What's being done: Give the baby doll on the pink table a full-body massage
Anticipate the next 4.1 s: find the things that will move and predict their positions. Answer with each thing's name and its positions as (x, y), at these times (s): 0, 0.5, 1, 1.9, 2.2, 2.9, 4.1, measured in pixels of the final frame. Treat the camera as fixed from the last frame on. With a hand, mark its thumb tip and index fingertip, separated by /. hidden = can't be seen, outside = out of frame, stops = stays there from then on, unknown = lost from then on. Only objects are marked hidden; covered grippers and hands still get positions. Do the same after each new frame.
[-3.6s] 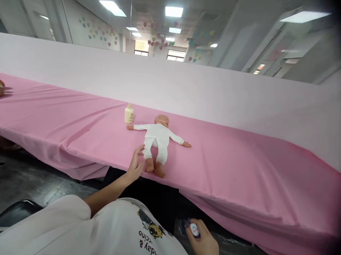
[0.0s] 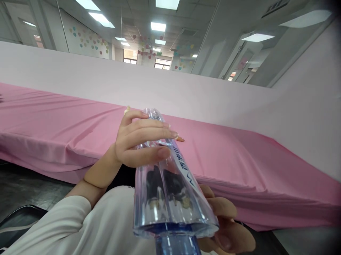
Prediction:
clear plastic water bottle: (165, 188) (172, 204) (157, 165) stops
white bottle cap: hidden hidden (202, 167) (177, 157) (176, 156) stops
left hand: (170, 154)/(166, 140) (163, 172)/(172, 155) (159, 191)/(161, 152) (161, 190)/(162, 155) (161, 188)/(162, 154) (162, 189)/(163, 156) (163, 188)/(163, 159)

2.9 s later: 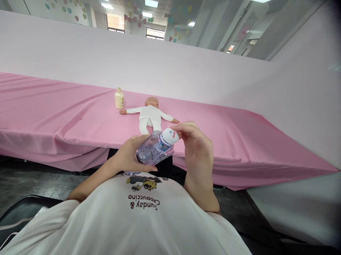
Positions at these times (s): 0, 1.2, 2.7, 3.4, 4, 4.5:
white bottle cap: (170, 136) (170, 136) (166, 142) stops
left hand: (157, 171)/(157, 139) (158, 169)/(157, 141) (160, 174)/(161, 146) (160, 173)/(160, 148) (160, 173)/(158, 149) (160, 170)/(157, 148)
right hand: (195, 136)/(170, 130) (173, 140)/(178, 124) (166, 148)/(163, 143) (166, 148)/(166, 141) (169, 150)/(166, 137) (165, 143)/(170, 130)

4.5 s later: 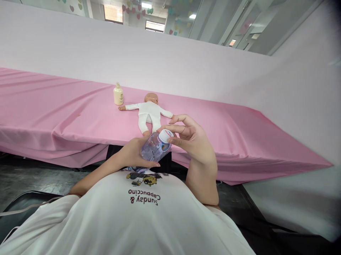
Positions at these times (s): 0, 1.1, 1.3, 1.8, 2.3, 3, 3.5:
white bottle cap: (166, 136) (166, 135) (166, 135) (165, 134) (165, 134) (165, 132) (163, 129)
left hand: (159, 166)/(157, 143) (160, 164)/(157, 142) (160, 163)/(157, 142) (160, 162)/(157, 141) (160, 162)/(157, 141) (160, 160)/(157, 141) (159, 155)/(154, 139)
right hand: (165, 138)/(170, 125) (164, 135)/(173, 127) (164, 133)/(175, 126) (164, 133)/(177, 123) (167, 130)/(176, 119) (189, 122)/(171, 115) (176, 124)/(172, 116)

